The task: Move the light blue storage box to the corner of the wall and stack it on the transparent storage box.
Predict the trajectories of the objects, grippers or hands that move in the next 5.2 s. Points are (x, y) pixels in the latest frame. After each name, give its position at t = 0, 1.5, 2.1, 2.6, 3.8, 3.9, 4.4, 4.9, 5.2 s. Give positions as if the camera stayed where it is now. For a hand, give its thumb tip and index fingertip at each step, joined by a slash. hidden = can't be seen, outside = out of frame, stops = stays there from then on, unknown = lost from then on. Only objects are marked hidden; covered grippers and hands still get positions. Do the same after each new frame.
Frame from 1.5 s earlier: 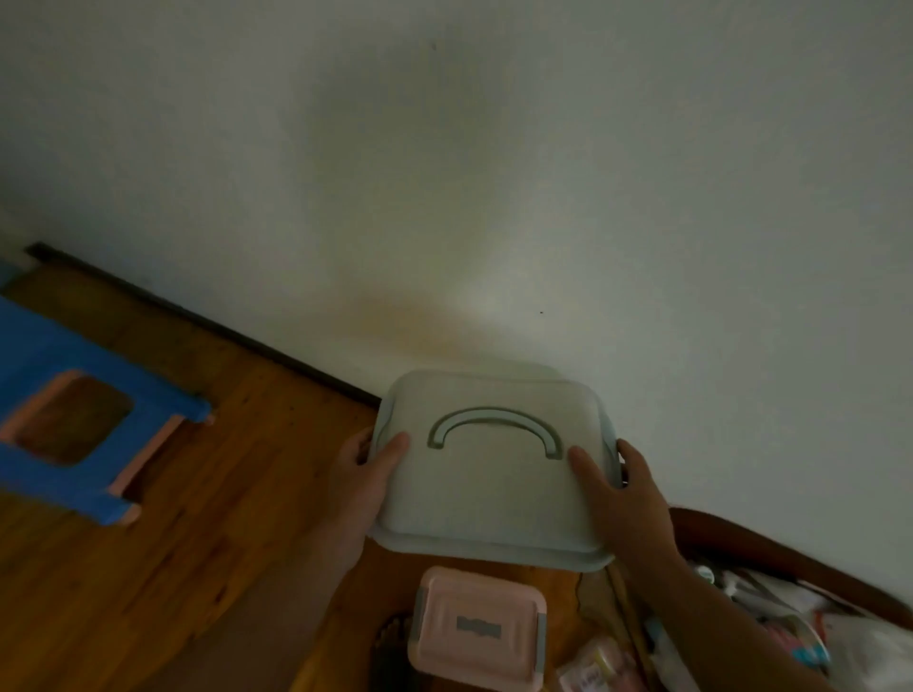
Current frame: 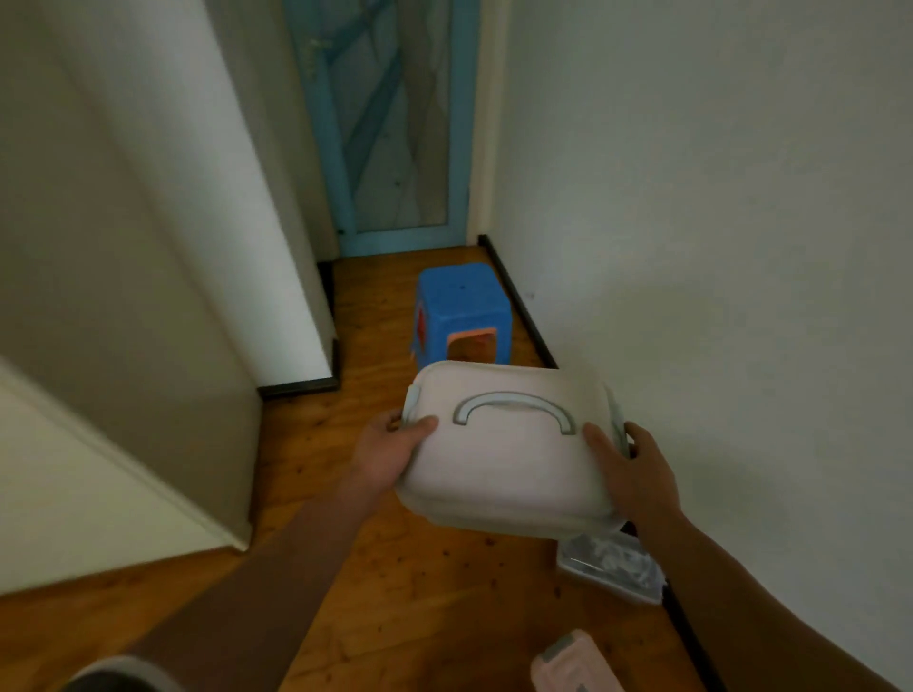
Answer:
light blue storage box with white lid and handle: (511, 445) outside outside outside outside outside outside hidden hidden
left hand: (433, 414)/(406, 407) outside outside outside unknown
right hand: (585, 423)/(620, 419) (4, 499)/(78, 455) outside outside outside outside outside unknown

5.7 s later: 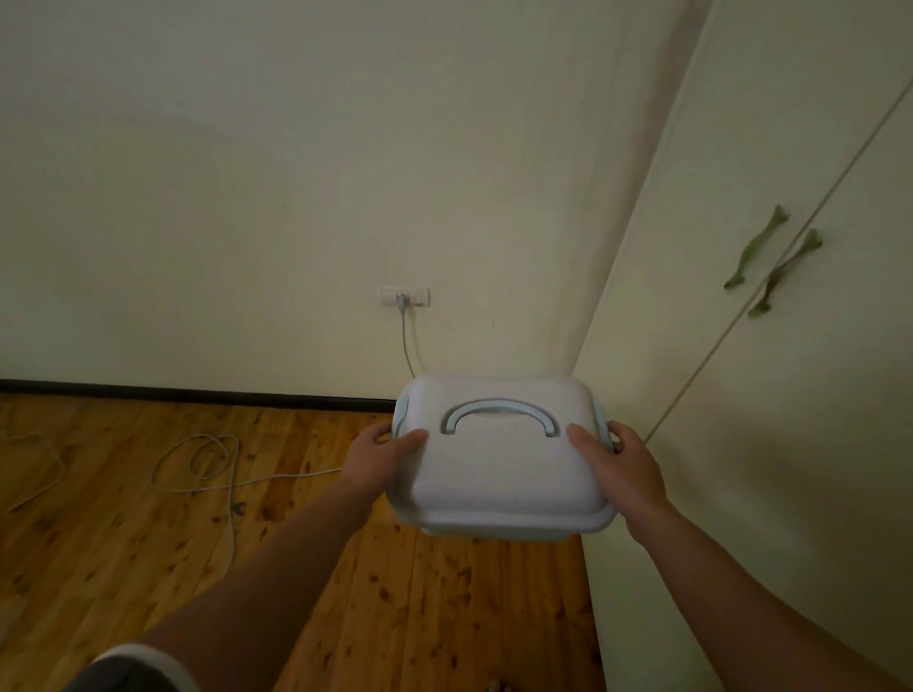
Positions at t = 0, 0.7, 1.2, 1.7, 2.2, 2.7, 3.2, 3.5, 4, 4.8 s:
light blue storage box with white lid and handle: (501, 454) (513, 358) (502, 336) (509, 351) (509, 380) (509, 393) stops
left hand: (423, 432)/(397, 421) (460, 334)/(436, 343) (457, 311)/(441, 319) (472, 330)/(463, 332) (476, 361)/(471, 362) (482, 381)/(472, 381) (476, 385)/(465, 384) (476, 387)/(464, 386) (473, 381)/(458, 380) (471, 322)/(459, 325)
right hand: (572, 426)/(600, 421) (563, 326)/(584, 330) (541, 308)/(565, 313) (544, 326)/(561, 331) (540, 361)/(557, 363) (538, 374)/(553, 375) (531, 380)/(545, 380) (531, 381)/(546, 381) (533, 379)/(550, 379) (526, 335)/(540, 337)

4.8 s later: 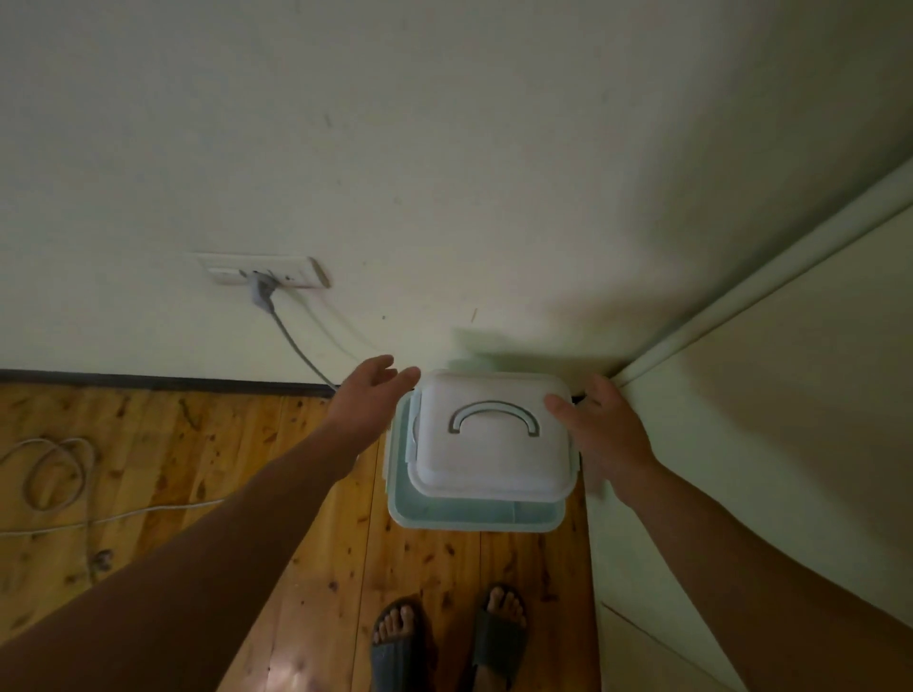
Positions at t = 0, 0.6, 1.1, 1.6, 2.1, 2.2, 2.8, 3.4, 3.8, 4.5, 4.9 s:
left hand: (413, 364)/(391, 350) (387, 243)/(369, 228) (322, 36)/outside unknown
right hand: (546, 393)/(576, 379) (565, 314)/(627, 272) (603, 123)/(723, 49) unknown

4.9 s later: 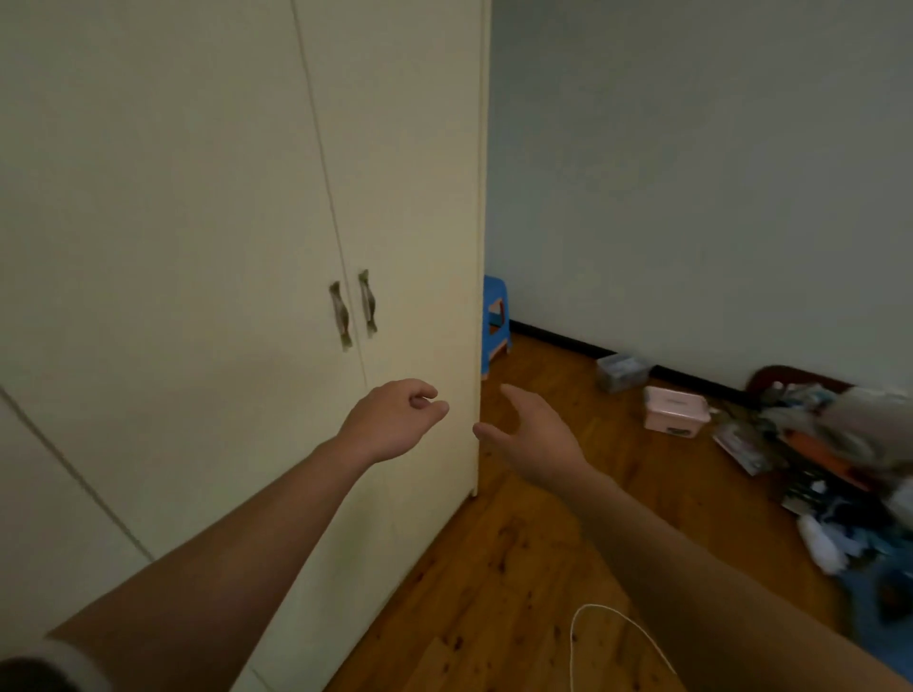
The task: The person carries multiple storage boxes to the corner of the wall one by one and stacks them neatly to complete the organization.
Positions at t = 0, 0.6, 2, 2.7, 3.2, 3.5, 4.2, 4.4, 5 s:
left hand: (448, 400)/(438, 389) (503, 321)/(499, 317) (720, 265)/(713, 267) (751, 236)/(746, 240) (801, 243)/(793, 248) (839, 248)/(829, 253) (850, 245)/(842, 250) (840, 241)/(833, 246) (824, 283)/(818, 289)
right hand: (473, 420)/(500, 379) (513, 342)/(543, 318) (733, 275)/(760, 268) (766, 241)/(792, 235) (817, 246)/(842, 245) (860, 254)/(882, 254) (869, 252)/(890, 252) (856, 245)/(877, 246) (842, 290)/(858, 296)

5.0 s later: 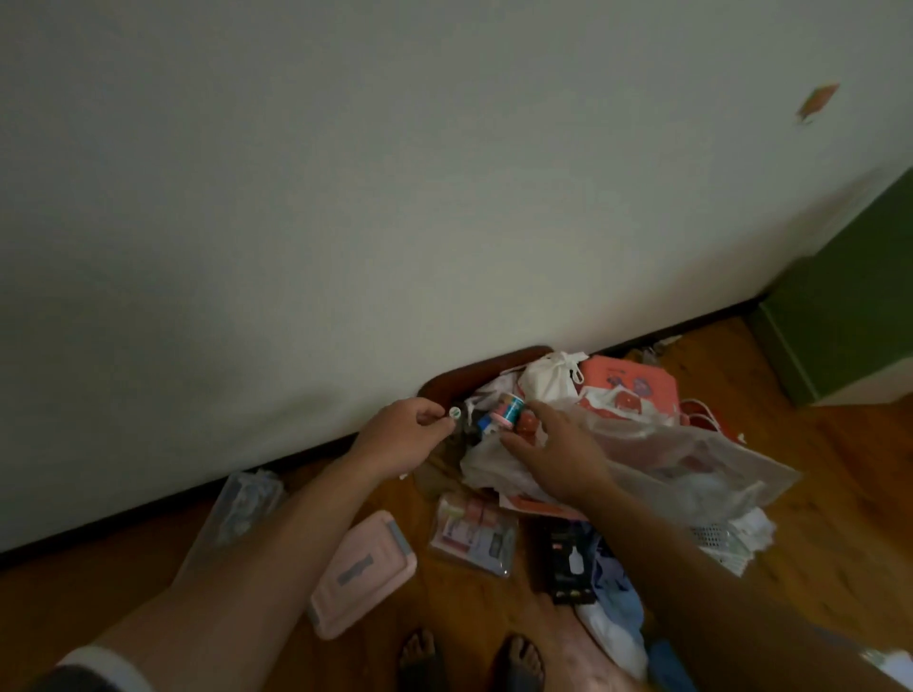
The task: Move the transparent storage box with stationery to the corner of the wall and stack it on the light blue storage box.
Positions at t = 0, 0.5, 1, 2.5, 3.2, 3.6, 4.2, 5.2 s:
transparent storage box with stationery: (475, 534) (475, 534) (475, 534) (474, 537) (476, 540) (478, 550) (481, 559) (440, 503)
left hand: (453, 416)/(446, 410) (480, 458)/(473, 453) (470, 496)/(465, 492) (463, 513)/(456, 515) (465, 520)/(459, 518) (466, 528)/(456, 526) (468, 533)/(453, 529) (393, 486)/(377, 487)
right hand: (502, 431)/(526, 397) (520, 479)/(530, 463) (515, 525)/(518, 518) (499, 532)/(511, 526) (496, 537)/(503, 532) (500, 546)/(507, 541) (507, 549)/(515, 545) (474, 475)/(483, 466)

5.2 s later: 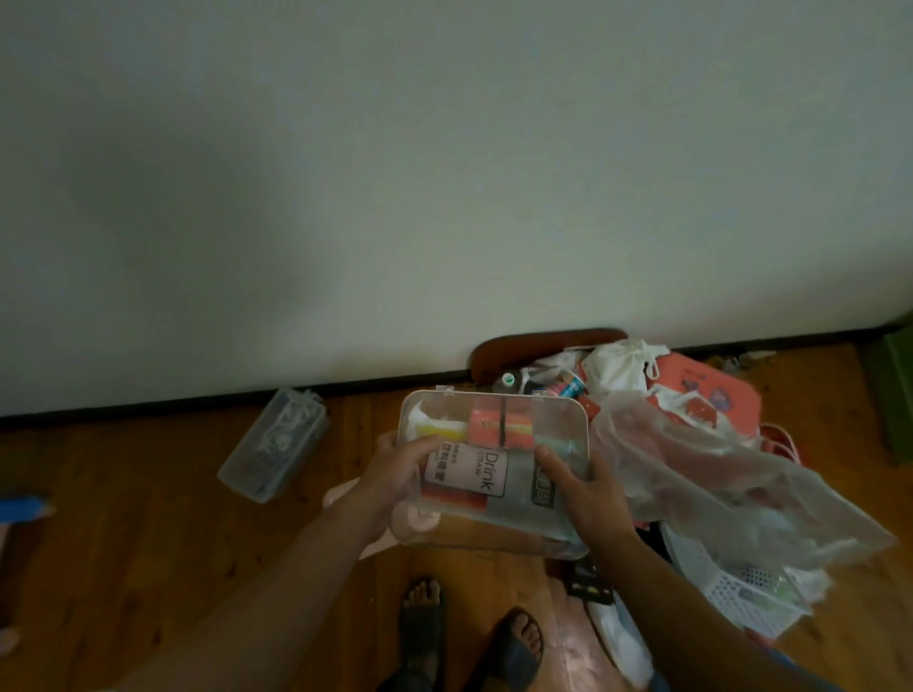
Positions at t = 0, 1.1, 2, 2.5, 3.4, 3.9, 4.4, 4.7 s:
transparent storage box with stationery: (491, 469) (283, 334) outside hidden hidden hidden hidden hidden
left hand: (446, 439)/(426, 435) (150, 324)/(181, 329) outside unknown
right hand: (542, 450)/(548, 442) (328, 254)/(367, 274) outside unknown

